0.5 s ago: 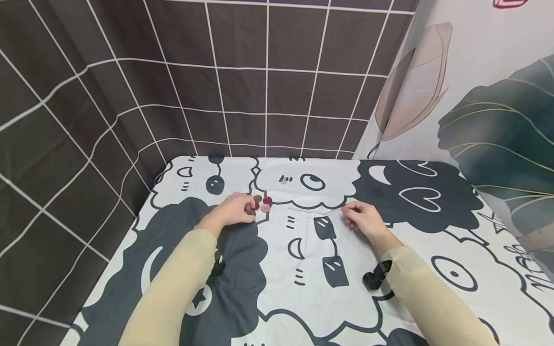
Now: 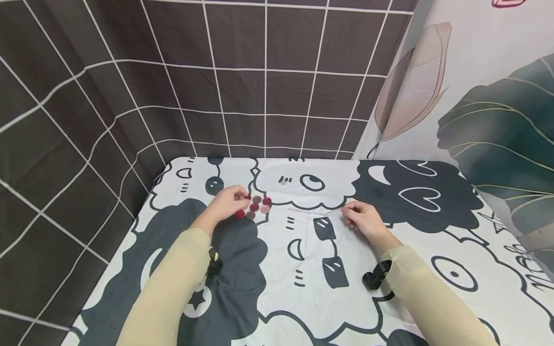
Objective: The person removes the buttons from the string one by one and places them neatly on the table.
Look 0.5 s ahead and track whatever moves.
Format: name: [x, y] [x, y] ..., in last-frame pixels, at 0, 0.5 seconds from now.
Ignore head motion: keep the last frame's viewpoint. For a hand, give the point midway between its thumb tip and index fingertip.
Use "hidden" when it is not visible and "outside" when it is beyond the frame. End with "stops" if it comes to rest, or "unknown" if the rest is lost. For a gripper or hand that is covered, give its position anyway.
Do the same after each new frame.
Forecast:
left hand: [251, 198] [252, 210]

